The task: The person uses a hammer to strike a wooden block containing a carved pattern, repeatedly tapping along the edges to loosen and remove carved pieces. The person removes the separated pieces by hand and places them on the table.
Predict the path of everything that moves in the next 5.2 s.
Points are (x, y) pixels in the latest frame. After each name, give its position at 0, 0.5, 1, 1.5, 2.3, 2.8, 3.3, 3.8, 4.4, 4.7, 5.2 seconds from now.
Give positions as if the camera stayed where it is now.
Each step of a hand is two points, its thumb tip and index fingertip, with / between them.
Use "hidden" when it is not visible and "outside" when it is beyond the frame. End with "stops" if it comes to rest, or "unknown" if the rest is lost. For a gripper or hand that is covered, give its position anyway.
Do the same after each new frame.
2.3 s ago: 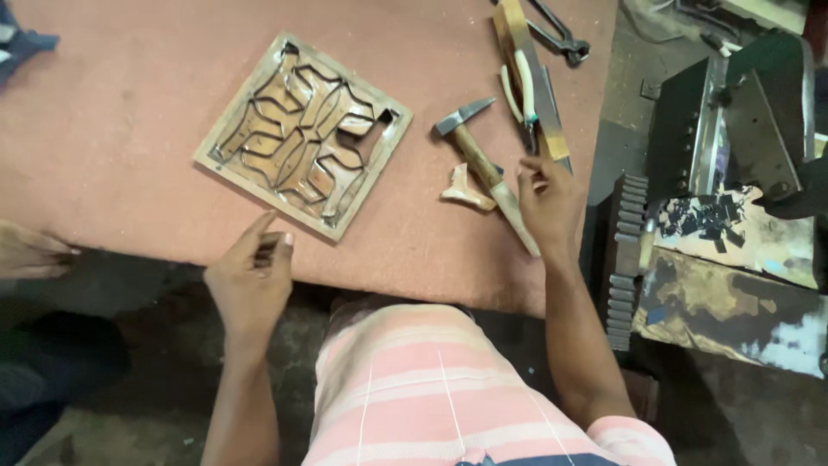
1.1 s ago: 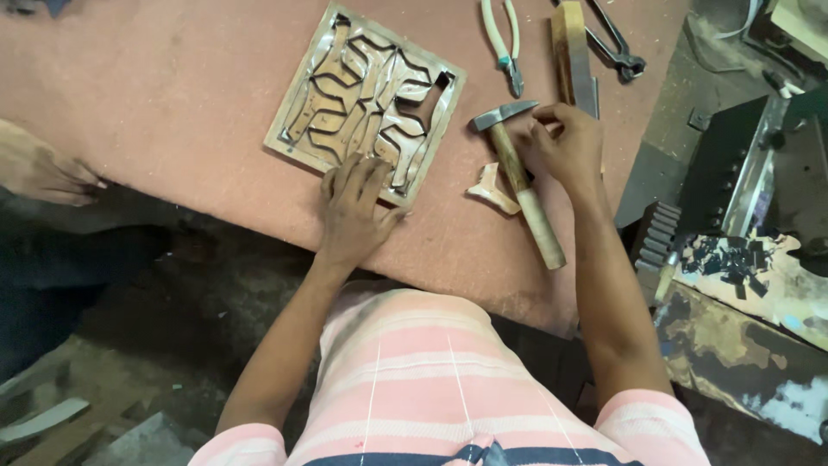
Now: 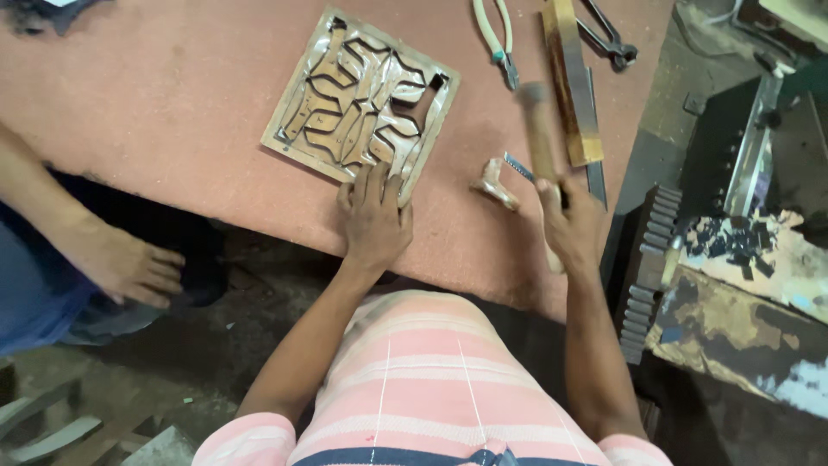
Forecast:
square wooden die board with carved pattern: (361, 104) (322, 132) (308, 147) (297, 156) (338, 122) (334, 118) (331, 118) (339, 115) (349, 125) (343, 128) (364, 116)
hammer with wooden handle: (543, 162) (550, 234) (508, 247) (477, 232) (475, 205) (446, 199) (448, 214) (490, 199) (430, 220) (454, 214) (450, 235)
left hand: (406, 206)/(397, 174) (337, 238)/(325, 211) (306, 241)/(286, 228) (297, 228)/(287, 204) (334, 208)/(321, 166) (337, 214)/(319, 159) (355, 213)/(329, 165) (356, 221)/(327, 165) (349, 231)/(322, 165) (322, 207)/(312, 163) (341, 135)/(328, 107)
right hand: (539, 181)/(548, 184) (504, 218)/(513, 229) (465, 234)/(483, 247) (449, 251)/(466, 246) (480, 252)/(468, 242) (458, 243)/(455, 245) (459, 258)/(457, 264) (484, 238)/(478, 245) (444, 239)/(444, 223) (460, 246)/(462, 247) (453, 262)/(457, 263)

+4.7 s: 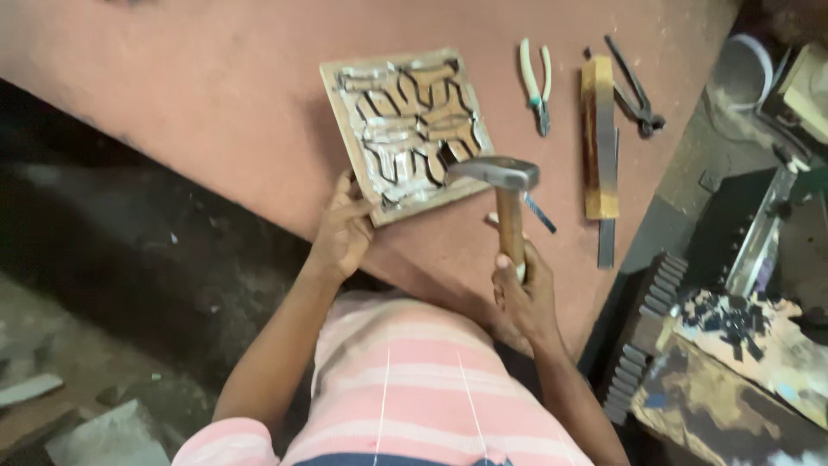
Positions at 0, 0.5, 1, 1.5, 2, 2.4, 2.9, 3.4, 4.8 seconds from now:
square wooden die board with carved pattern: (409, 133) (428, 127) (467, 128) (503, 115) (405, 136) (384, 129) (386, 105) (385, 110) (301, 119)
hammer with wooden handle: (510, 223) (500, 244) (511, 254) (571, 255) (468, 232) (376, 249) (367, 249) (379, 241) (347, 242)
left hand: (377, 200)/(372, 160) (410, 138)/(398, 112) (452, 148)/(444, 116) (492, 129)/(479, 78) (348, 86)/(341, 108) (323, 76)/(312, 89) (322, 59)/(311, 70) (317, 67)/(307, 84) (264, 141)/(236, 116)
right hand: (501, 257)/(499, 260) (489, 272)/(489, 276) (497, 282)/(493, 285) (527, 276)/(518, 276) (483, 253)/(498, 259) (446, 243)/(457, 234) (436, 225)/(446, 212) (438, 222)/(454, 221) (405, 232)/(415, 245)

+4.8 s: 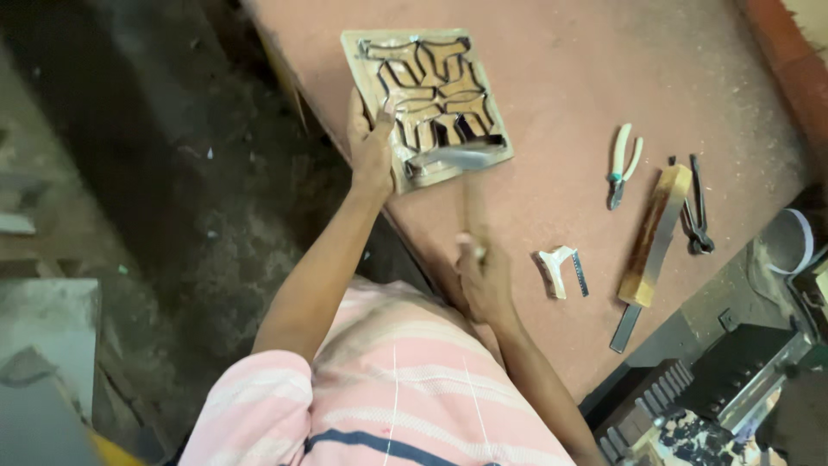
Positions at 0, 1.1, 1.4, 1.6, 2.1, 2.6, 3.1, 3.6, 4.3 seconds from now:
square wooden die board with carved pattern: (430, 106) (434, 106) (443, 116) (451, 113) (483, 102) (507, 65) (537, 83) (508, 70) (384, 116)
hammer with wooden handle: (472, 210) (538, 199) (580, 183) (562, 190) (553, 193) stops
Y-shaped wooden cutout piece: hidden hidden hidden hidden hidden (495, 123) (442, 146) (480, 217) (480, 221)
left hand: (390, 109)/(379, 78) (414, 127)/(392, 96) (424, 143)/(417, 122) (437, 124)/(438, 127) (517, 161)/(487, 133) (494, 139)/(496, 126) (435, 145)/(429, 131) (456, 210)/(468, 172) (327, 157)/(333, 137)
right hand: (471, 240)/(470, 256) (538, 219)/(530, 222) (574, 211)/(589, 211) (567, 210)/(583, 195) (511, 178)/(531, 174) (548, 147)/(561, 137) (612, 142)/(618, 124) (572, 140)/(576, 134) (542, 268)/(555, 253)

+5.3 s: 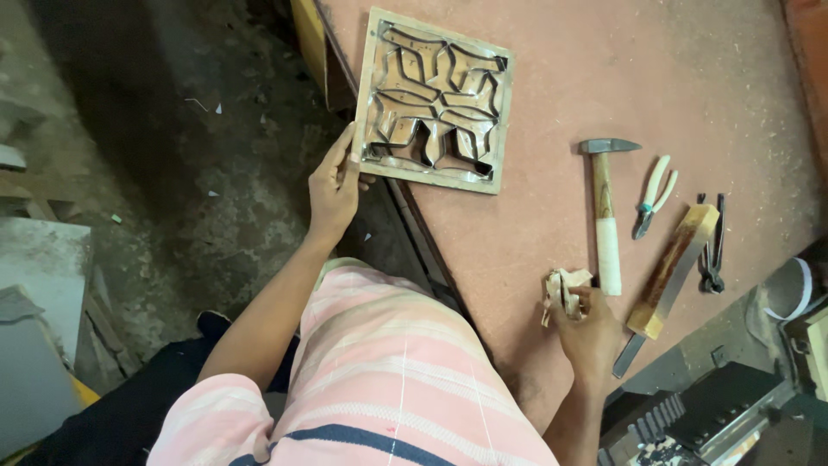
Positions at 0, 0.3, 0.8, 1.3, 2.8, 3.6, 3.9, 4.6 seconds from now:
square wooden die board with carved pattern: (433, 102) (433, 102) (442, 115) (415, 119) (438, 126) (417, 89) (425, 139) (419, 161)
hammer with wooden handle: (604, 210) (604, 210) (620, 208) (710, 294) (614, 298) (562, 228) (558, 238) (482, 224)
Y-shaped wooden cutout piece: (572, 287) (576, 307) stops
left hand: (358, 154)/(352, 124) (353, 151)/(354, 125) (360, 166)/(366, 147) (315, 119)/(313, 113) (377, 159)/(375, 123) (401, 143)/(368, 110) (382, 140)/(377, 112) (361, 132)/(367, 124)
right hand: (551, 306)/(576, 294) (590, 278)/(611, 272) (603, 234)/(622, 233) (632, 294)/(625, 306) (557, 243)/(565, 262) (507, 243)/(518, 242) (502, 250)/(509, 253) (478, 237)/(466, 246)

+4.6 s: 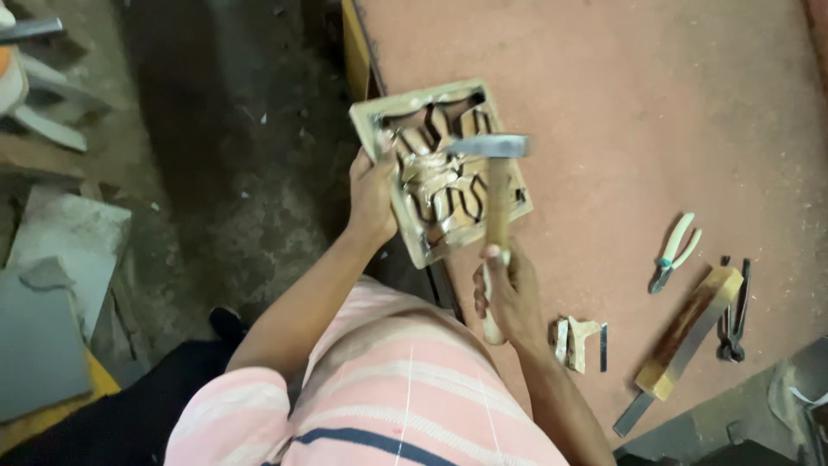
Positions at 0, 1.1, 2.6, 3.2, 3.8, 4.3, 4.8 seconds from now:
square wooden die board with carved pattern: (442, 170) (446, 159) (487, 143) (491, 139) (486, 139) (463, 175) (476, 178)
hammer with wooden handle: (497, 223) (473, 224) (571, 275) (503, 256) (553, 267) (532, 257) (496, 248)
left hand: (389, 138)/(395, 131) (394, 129)/(401, 122) (453, 221)/(445, 157) (454, 217)/(448, 148) (392, 132)/(445, 127) (367, 78)/(440, 99) (396, 105)/(431, 118)
right hand: (494, 248)/(482, 257) (473, 256)/(468, 265) (539, 290)/(535, 286) (497, 275)/(494, 278) (537, 280)/(530, 286) (516, 273)/(511, 279) (491, 267)/(497, 267)

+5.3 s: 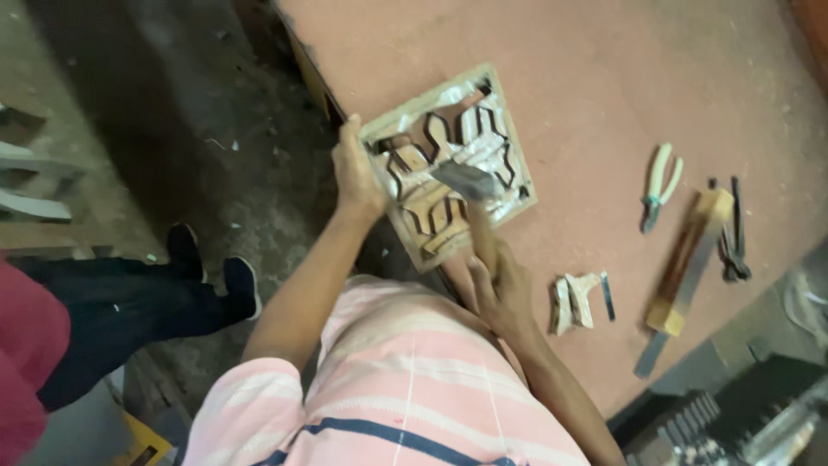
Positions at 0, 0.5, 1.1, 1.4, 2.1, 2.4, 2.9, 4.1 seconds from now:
square wooden die board with carved pattern: (444, 166) (455, 160) (463, 115) (469, 127) (470, 134) (489, 126) (487, 128) (495, 127)
hammer with wooden handle: (480, 233) (465, 226) (513, 225) (519, 242) (500, 250) (501, 243) (599, 210) (519, 247)
left hand: (355, 114)/(393, 117) (364, 118)/(392, 117) (384, 154)/(395, 140) (435, 199)/(423, 175) (439, 202)/(423, 179) (469, 206)/(452, 177) (457, 201)/(436, 155) (466, 208)/(441, 173)
right hand: (472, 255)/(479, 252) (468, 258)/(478, 245) (505, 241)/(499, 250) (505, 252)/(499, 268) (501, 257)/(494, 275) (497, 259)/(495, 267) (577, 231)/(595, 234) (507, 262)/(505, 272)

